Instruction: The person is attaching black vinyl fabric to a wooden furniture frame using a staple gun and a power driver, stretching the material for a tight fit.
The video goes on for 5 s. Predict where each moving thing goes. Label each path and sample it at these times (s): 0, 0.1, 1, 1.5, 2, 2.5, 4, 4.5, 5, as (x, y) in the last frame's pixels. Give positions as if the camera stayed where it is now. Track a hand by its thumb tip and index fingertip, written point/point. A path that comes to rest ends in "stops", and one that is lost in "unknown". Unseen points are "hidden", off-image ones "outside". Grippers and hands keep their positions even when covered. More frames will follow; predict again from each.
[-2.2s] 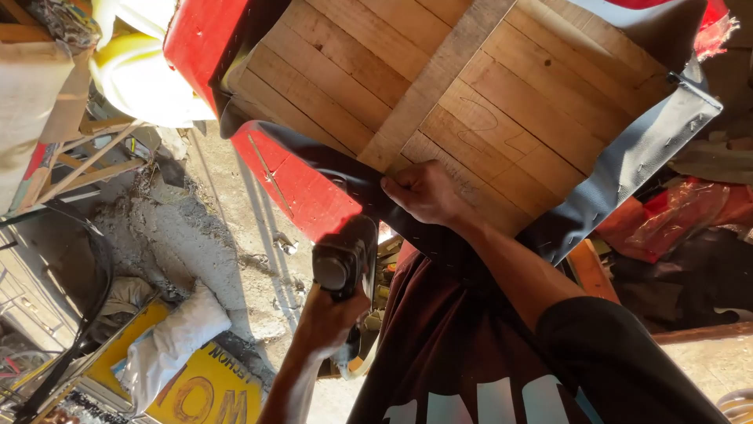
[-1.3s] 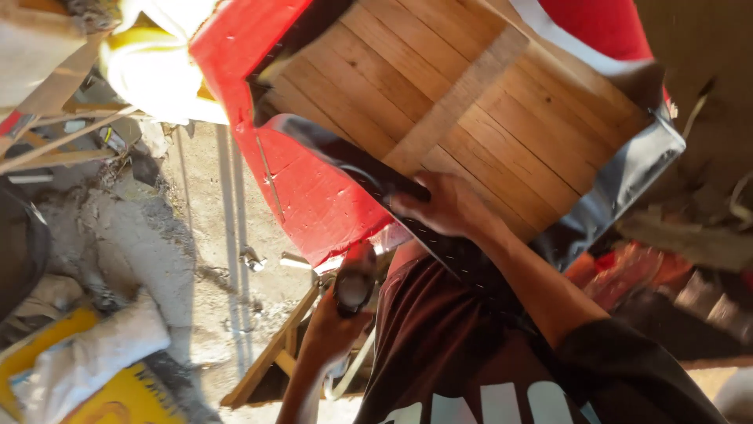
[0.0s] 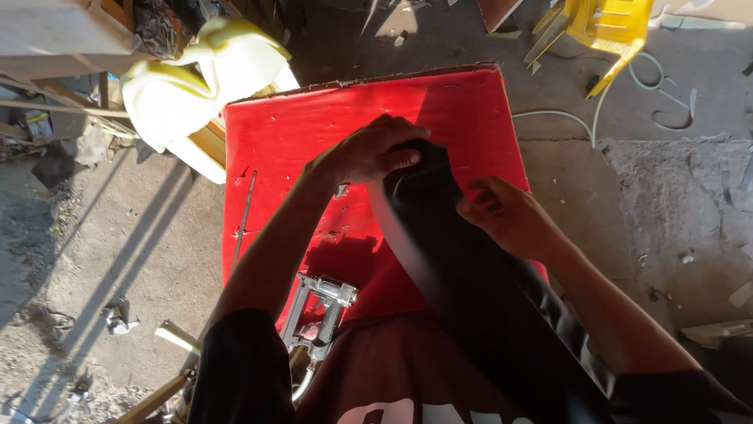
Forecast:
wooden seat frame covered in black vinyl: (482, 277) (485, 276) (470, 252) (463, 236) (471, 241) (486, 232) (482, 262) (457, 275) (452, 283)
pneumatic staple gun: (319, 312) (319, 312) (319, 312) (319, 312) (319, 312) (319, 312) (319, 312) (293, 339) (294, 313)
left hand: (416, 159)/(429, 134) (419, 163)/(429, 138) (414, 135)/(415, 138) (413, 115)/(404, 130) (432, 133)/(443, 115) (412, 163)/(407, 162) (293, 268)/(296, 270) (291, 363)/(285, 339) (296, 352)/(296, 350)
right hand: (457, 210)/(470, 189) (434, 196)/(452, 181) (428, 158)/(465, 188) (441, 151)/(468, 186) (422, 156)/(433, 194) (420, 157)/(428, 197) (377, 257)/(405, 271) (338, 271)/(361, 283) (327, 276)/(349, 291)

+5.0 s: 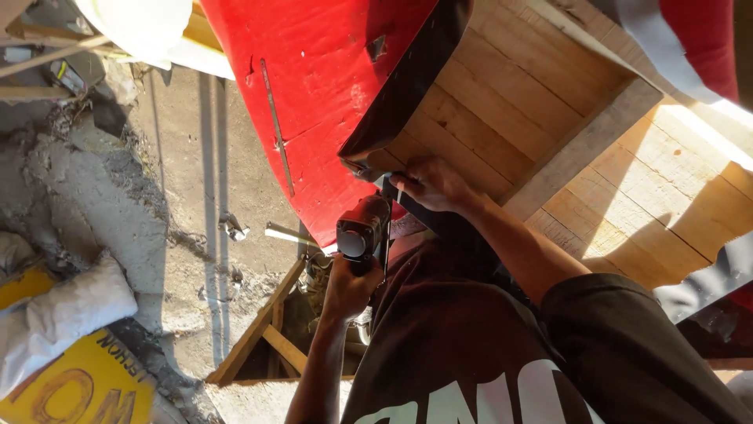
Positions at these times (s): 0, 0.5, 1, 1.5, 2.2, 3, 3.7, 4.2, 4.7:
wooden seat frame covered in black vinyl: (571, 147) (574, 147) (533, 164) (597, 168) (675, 79) (657, 85) (597, 134) (590, 143) (590, 151)
pneumatic staple gun: (362, 233) (371, 248) (335, 214) (345, 208) (345, 208) (356, 204) (356, 208) (377, 249) (391, 242)
left hand: (378, 274)/(378, 273) (383, 283)/(379, 277) (368, 224)/(330, 207) (466, 186)/(427, 143) (641, 14)/outside (392, 153)/(354, 155) (382, 228)/(359, 214) (401, 296)/(399, 300) (413, 290)/(408, 295)
right hand: (388, 179)/(421, 189) (391, 176)/(423, 188) (423, 222)/(464, 229) (570, 91)/(595, 103) (623, 30)/(676, 60) (559, 55)/(601, 111) (442, 168)/(472, 195) (431, 182)/(459, 200) (428, 190)/(452, 204)

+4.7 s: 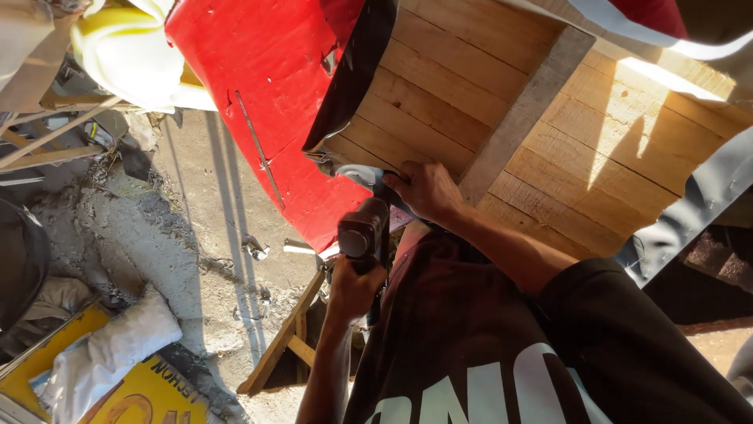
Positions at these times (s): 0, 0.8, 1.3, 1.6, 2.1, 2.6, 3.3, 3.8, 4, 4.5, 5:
wooden seat frame covered in black vinyl: (529, 118) (528, 116) (494, 137) (486, 149) (480, 195) (464, 194) (459, 191) (442, 171) (432, 150) (426, 185) (393, 199)
pneumatic staple gun: (364, 233) (390, 254) (353, 218) (361, 212) stops
left hand: (380, 274)/(375, 278) (398, 304)/(391, 297) (365, 229)/(338, 222) (384, 216)/(351, 211) (311, 199)/(320, 188) (293, 212)/(304, 195) (312, 181)/(324, 181) (292, 165)/(315, 173) (284, 152)/(308, 167) (283, 141)/(299, 159) (282, 172)/(284, 161)
right hand: (386, 180)/(412, 190) (389, 178)/(414, 187) (415, 223)/(415, 185) (477, 214)/(482, 163) (426, 160)/(423, 135) (363, 158)/(373, 129) (317, 202)/(327, 172) (298, 158)/(333, 153) (290, 132)/(332, 137) (330, 143)/(376, 134) (293, 123)/(347, 121)

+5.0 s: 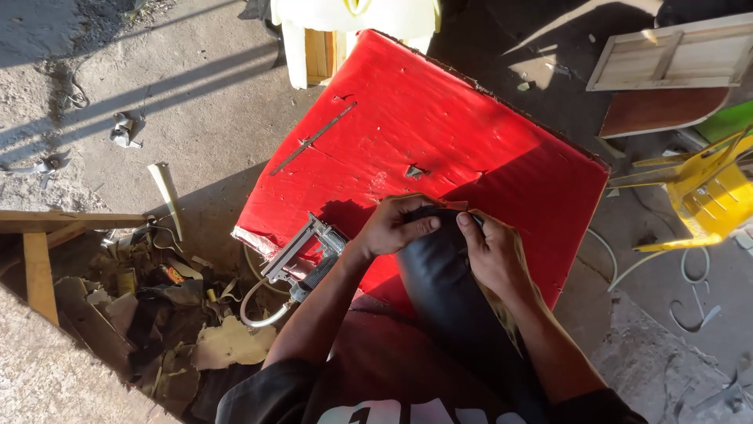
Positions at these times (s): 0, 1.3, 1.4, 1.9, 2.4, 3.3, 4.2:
wooden seat frame covered in black vinyl: (459, 300) (523, 268) (509, 265) (503, 259) (506, 256) (492, 266) (466, 294)
left hand: (441, 223)/(442, 219) (513, 201)/(515, 162) (497, 176)/(485, 136) (481, 189)/(483, 177) (487, 180)/(488, 183) (470, 188)/(471, 185) (390, 164)/(390, 184)
right hand: (462, 213)/(474, 244) (498, 192)/(503, 215) (501, 184)/(506, 212) (513, 188)/(497, 181) (515, 178)/(485, 190) (472, 187)/(482, 219) (456, 193)/(465, 225)

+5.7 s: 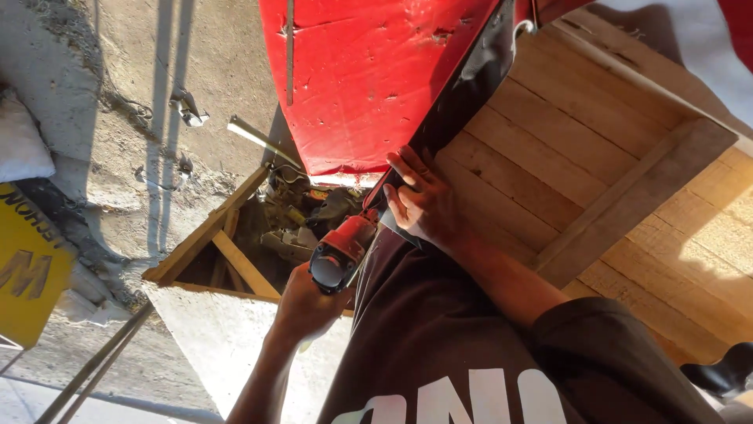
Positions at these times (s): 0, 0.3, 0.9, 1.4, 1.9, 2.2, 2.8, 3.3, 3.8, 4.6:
wooden seat frame covered in black vinyl: (612, 194) (609, 194) (591, 182) (587, 181) (585, 177) (544, 191) (489, 239) (493, 253) (566, 218) outside
pneumatic staple gun: (341, 251) (348, 233) (356, 239) (384, 253) (381, 267) (309, 192) (358, 121) stops
left hand: (348, 288)/(335, 295) (354, 266)/(352, 269) (360, 270)/(358, 271) (384, 280)/(378, 282) (381, 303)/(373, 294) (338, 223)/(305, 186) (366, 211)/(380, 202) (365, 244)/(365, 238) (400, 208)/(389, 191) (445, 105)/(454, 43)
right hand: (385, 186)/(403, 198) (386, 182)/(402, 193) (380, 180)/(400, 190) (384, 179)/(403, 185) (387, 183)/(400, 185) (388, 199)/(418, 205) (394, 203)/(418, 207) (393, 198)/(416, 205) (611, 206)/(616, 211) outside

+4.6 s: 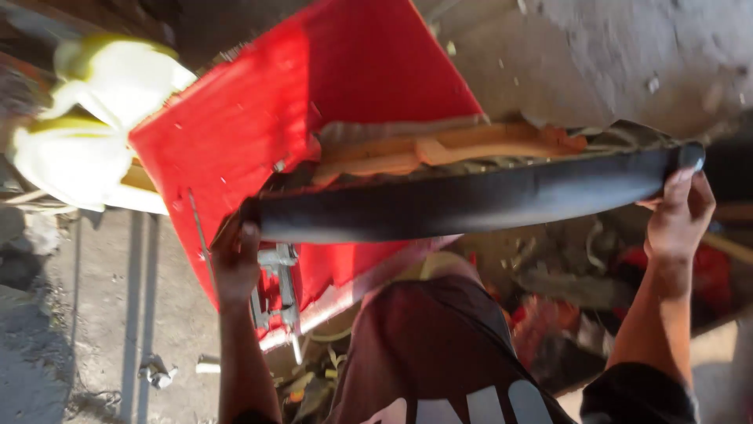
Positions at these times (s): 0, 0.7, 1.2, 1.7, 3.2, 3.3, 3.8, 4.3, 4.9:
wooden seat frame covered in black vinyl: (471, 183) (455, 125) (425, 160) (424, 152) (406, 179) (412, 185) (452, 64) (473, 107) (446, 149)
left hand: (249, 223)/(250, 201) (247, 114)/(261, 132) (289, 158)/(281, 155) (312, 114)/(311, 118) (417, 248)/(415, 247) (420, 264)/(417, 253) (459, 248)/(392, 213) (546, 151)/(473, 53) (357, 160)/(318, 120)
right hand: (686, 169)/(670, 196) (624, 1)/(582, 34) (510, 77)/(527, 69) (414, 67)/(416, 75) (333, 118)/(344, 108) (338, 113)/(350, 110) outside (650, 83)/(614, 61) (515, 132)/(555, 75)

